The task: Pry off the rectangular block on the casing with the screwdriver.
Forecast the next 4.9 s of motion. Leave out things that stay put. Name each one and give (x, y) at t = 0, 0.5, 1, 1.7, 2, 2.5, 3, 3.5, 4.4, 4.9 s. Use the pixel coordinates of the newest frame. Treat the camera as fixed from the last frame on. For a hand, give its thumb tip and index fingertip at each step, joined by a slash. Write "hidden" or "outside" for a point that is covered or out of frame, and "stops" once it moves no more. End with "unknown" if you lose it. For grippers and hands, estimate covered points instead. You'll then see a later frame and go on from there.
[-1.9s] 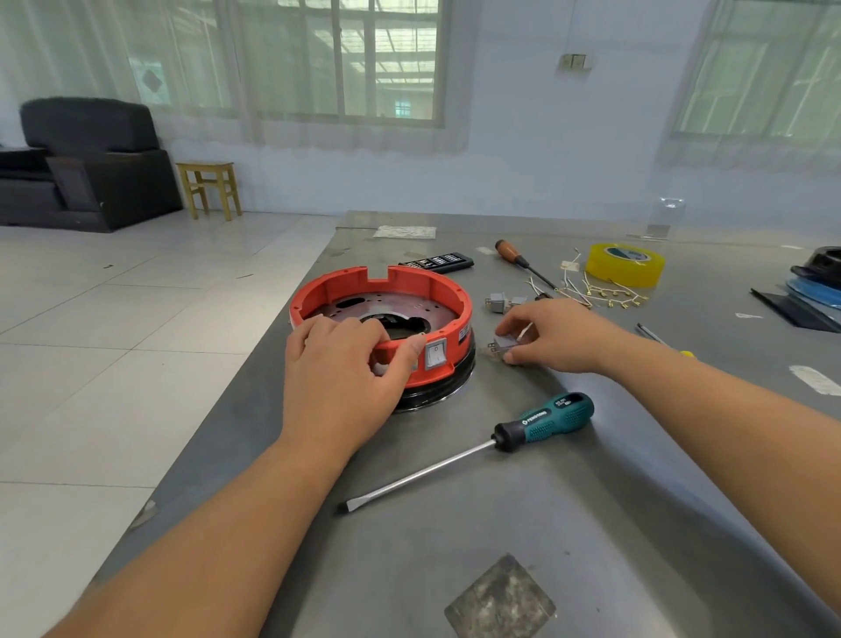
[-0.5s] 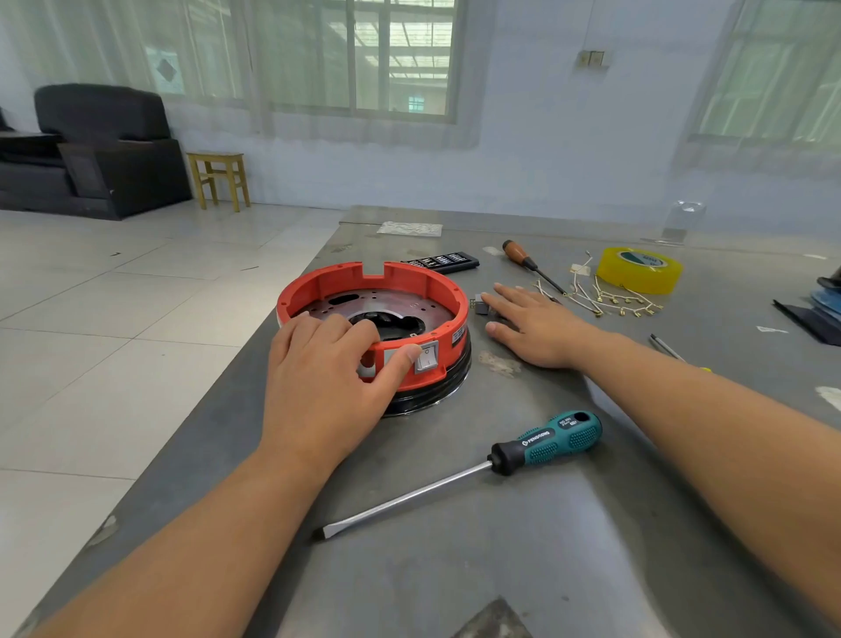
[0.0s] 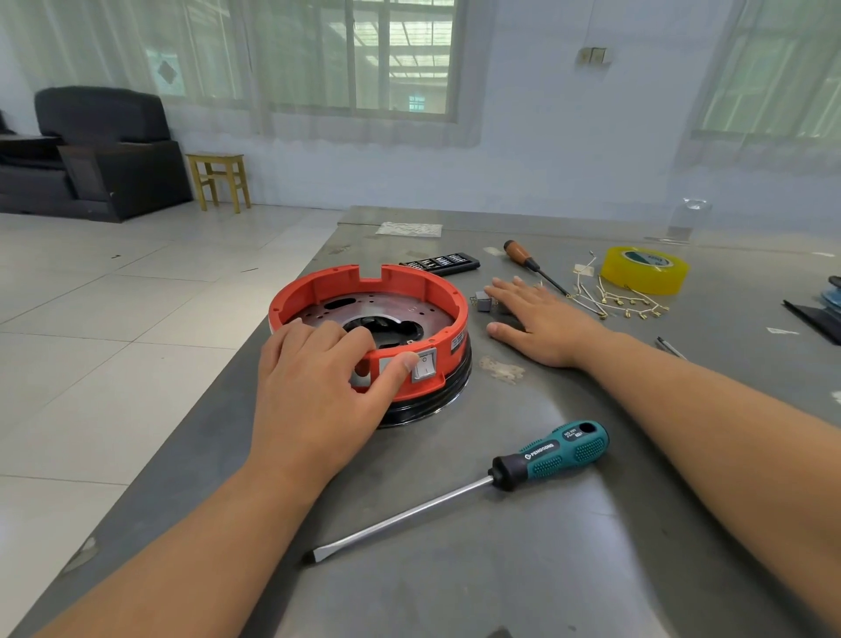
round red casing with black metal base: (371, 341) (371, 342) (372, 351) (374, 357) (373, 362) stops
teal flathead screwdriver: (495, 476) (495, 476) (497, 475) (590, 415) (582, 417) (592, 414) (598, 410) (581, 418) (557, 377) (560, 390)
left hand: (403, 353)/(366, 373) (403, 357)/(389, 339) (390, 366)/(370, 372) (387, 371)/(397, 353) (383, 369)/(394, 353) (388, 375)/(398, 356) (389, 376)/(401, 354) (383, 369)/(396, 353) (384, 374)/(394, 348) (392, 388)/(406, 378)
right hand: (489, 324)/(486, 286) (564, 310)/(540, 320) (491, 486)/(491, 454) (577, 413)/(583, 415) (573, 415)/(572, 412) (591, 415)/(599, 419) (575, 412)/(589, 410) (566, 417)/(582, 416) (546, 375)/(551, 382) (548, 379)/(570, 404)

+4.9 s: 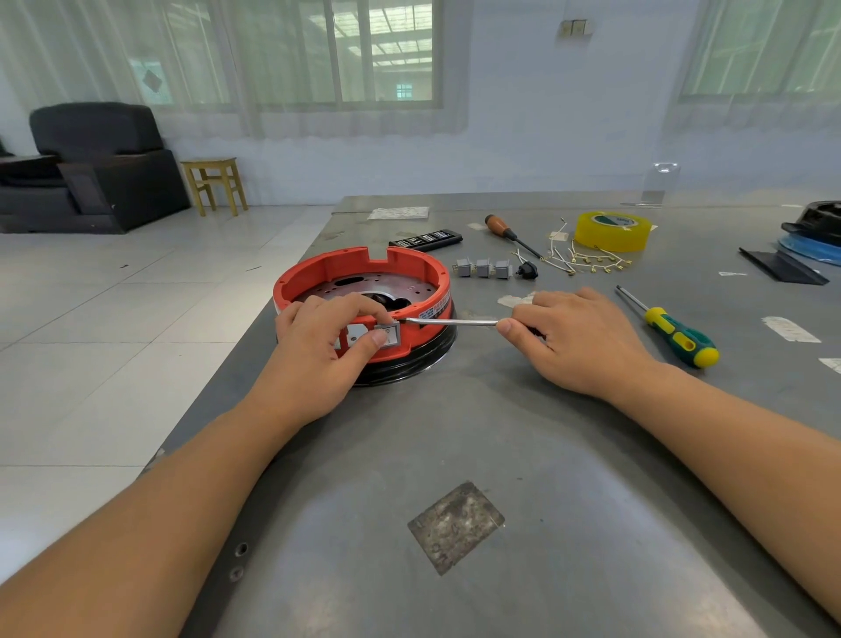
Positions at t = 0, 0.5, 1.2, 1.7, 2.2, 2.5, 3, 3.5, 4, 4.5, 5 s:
teal flathead screwdriver: (515, 324) (516, 342) (496, 315) (489, 299) (509, 317) (501, 318) (498, 315) (494, 311) (493, 316) (488, 324) (486, 320)
right hand: (504, 314)/(527, 337) (505, 337)/(536, 352) (463, 322)/(513, 327) (456, 310)/(500, 307) (464, 326)/(531, 332) (454, 328)/(528, 328) (452, 325)/(517, 330) (452, 322)/(514, 327) (448, 326)/(513, 334) (440, 331)/(509, 339) (438, 331)/(498, 338)

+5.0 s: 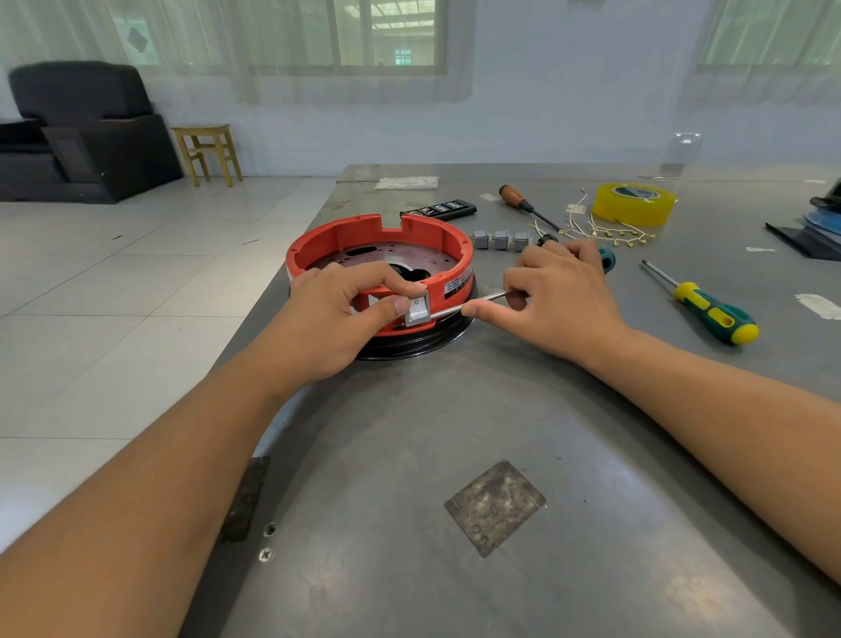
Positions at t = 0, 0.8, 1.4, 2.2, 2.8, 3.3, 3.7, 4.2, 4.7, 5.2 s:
round red casing with black metal base: (381, 283) (383, 280) (382, 281) (381, 278) (378, 272) stops
teal flathead screwdriver: (515, 292) (559, 320) (518, 370) (535, 383) (535, 383) (535, 383) (535, 383) (535, 383) (544, 378) (619, 284)
small gray rectangular block: (417, 310) (418, 308) (418, 308) (420, 306) (521, 233) (498, 235) (482, 237) (464, 238) stops
left hand: (407, 296)/(426, 284) (403, 292)/(422, 278) (406, 294)/(423, 273) (391, 276)/(401, 277) (405, 265)/(398, 306) (391, 268)/(389, 298) (391, 268)/(392, 297) (411, 285)/(394, 280) (415, 323)/(391, 269) (409, 325)/(384, 278)
right hand: (466, 303)/(526, 312) (515, 329)/(549, 325) (468, 385)/(510, 363) (410, 319)/(429, 296) (518, 234)/(523, 225) (447, 229)/(454, 230) (453, 237)/(460, 228) (497, 281)/(496, 291) (530, 384)/(535, 375) (617, 286)/(617, 292)

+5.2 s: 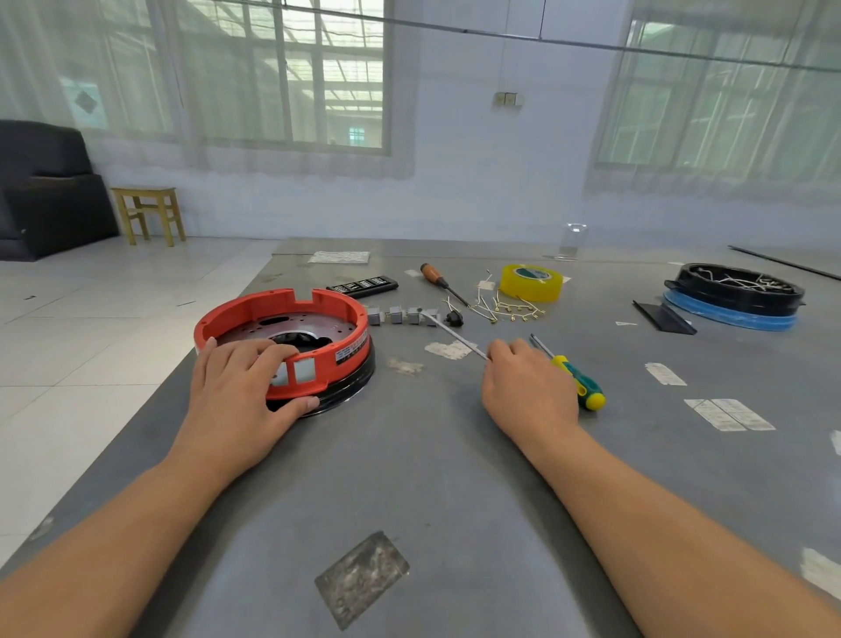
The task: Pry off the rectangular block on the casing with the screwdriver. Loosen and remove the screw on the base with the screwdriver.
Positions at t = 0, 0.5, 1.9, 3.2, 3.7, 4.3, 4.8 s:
round red casing with black metal base: (285, 349) (297, 342) (426, 332) (336, 299) (338, 299) (324, 292) (297, 275)
teal flathead screwdriver: (493, 362) (509, 355) (511, 362) stops
green and yellow screwdriver: (572, 375) (572, 375) (572, 375) (572, 375) (572, 382) (484, 323) (381, 400)
left hand: (313, 402)/(292, 358) (320, 404)/(300, 363) (374, 422)/(365, 370) (331, 375)/(326, 365) (331, 375)/(328, 366) (321, 373)/(307, 354) (303, 355)/(284, 333)
right hand: (496, 362)/(497, 366) (518, 370)/(515, 357) (432, 367)/(423, 350) (432, 319)/(434, 326) (560, 366)/(545, 363) (481, 304)/(495, 287) (381, 382)/(377, 360)

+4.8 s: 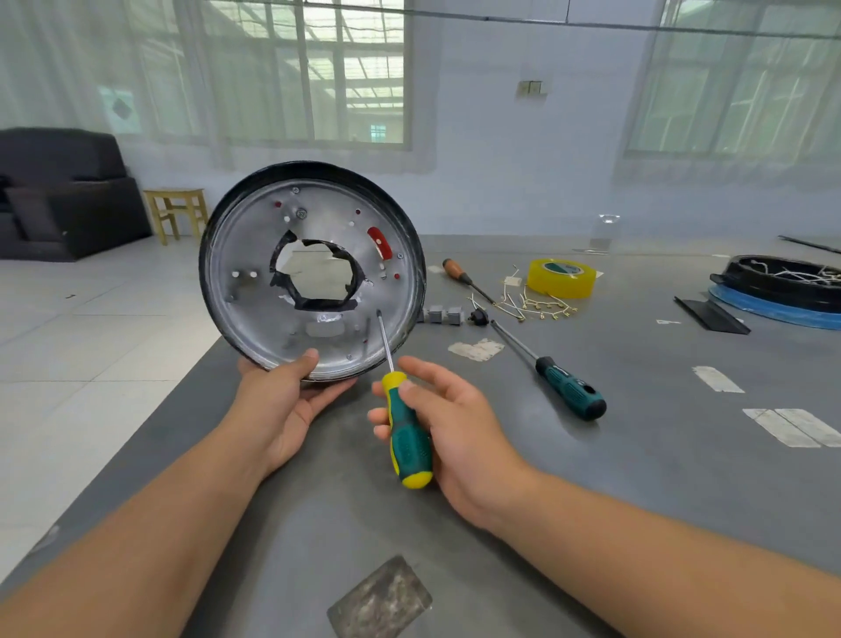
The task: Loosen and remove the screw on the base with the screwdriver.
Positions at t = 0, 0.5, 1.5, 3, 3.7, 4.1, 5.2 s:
round red casing with black metal base: (313, 272) (320, 269) (329, 266) (375, 278) (338, 275) (326, 275) (334, 284)
green and yellow screwdriver: (401, 408) (403, 437) (404, 441) (424, 418) (415, 394) (410, 380) (398, 373)
left hand: (319, 356)/(300, 333) (313, 348)/(304, 331) (314, 347)/(305, 330) (336, 348)/(306, 310) (316, 347)/(285, 315) (310, 352)/(281, 332) (312, 355)/(288, 340)
right hand: (400, 388)/(396, 364) (397, 411)/(378, 402) (393, 426)/(375, 404) (422, 409)/(417, 419) (408, 388)/(414, 352) (433, 371)/(431, 344) (426, 337)/(438, 340)

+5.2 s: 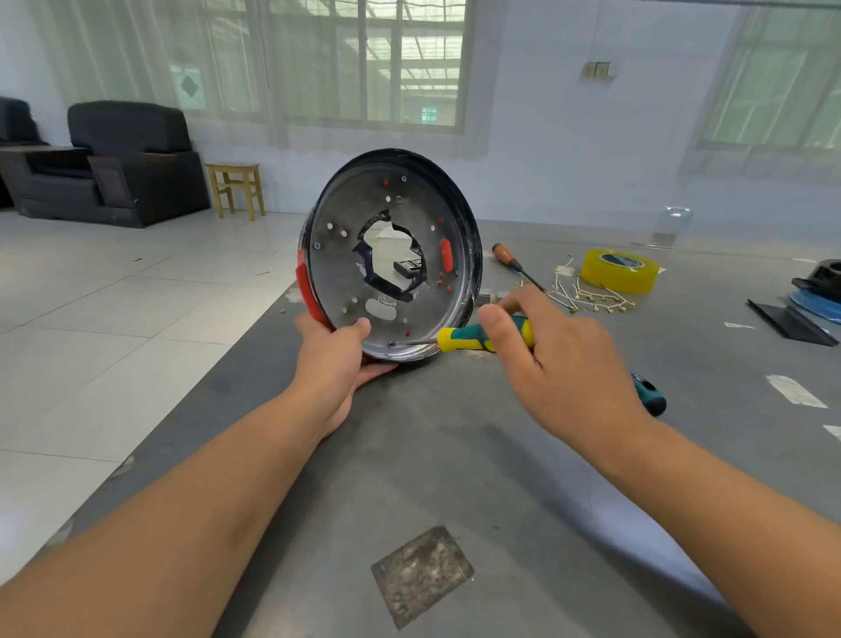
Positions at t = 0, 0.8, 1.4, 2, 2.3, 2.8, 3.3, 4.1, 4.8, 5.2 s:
round red casing with black metal base: (389, 257) (389, 256) (384, 255) (378, 255) (386, 256) (384, 255) (379, 254) stops
green and yellow screwdriver: (469, 338) (470, 330) (467, 333) (467, 328) (471, 338) (446, 367) (454, 356) (482, 350) (505, 363) (512, 376)
left hand: (362, 325)/(341, 308) (364, 326)/(342, 307) (360, 325)/(337, 308) (361, 322)/(329, 314) (372, 331)/(331, 313) (369, 330)/(331, 313) (366, 329)/(328, 314) (362, 328)/(323, 312) (361, 328)/(321, 309) (367, 328)/(328, 312)
right hand: (487, 311)/(495, 317) (490, 335)/(500, 296) (473, 337)/(491, 289) (481, 342)/(481, 301) (494, 343)/(490, 290) (475, 392)/(452, 319) (437, 360)/(448, 350) (486, 362)/(492, 338) (493, 382)/(492, 379) (486, 396)/(493, 394)

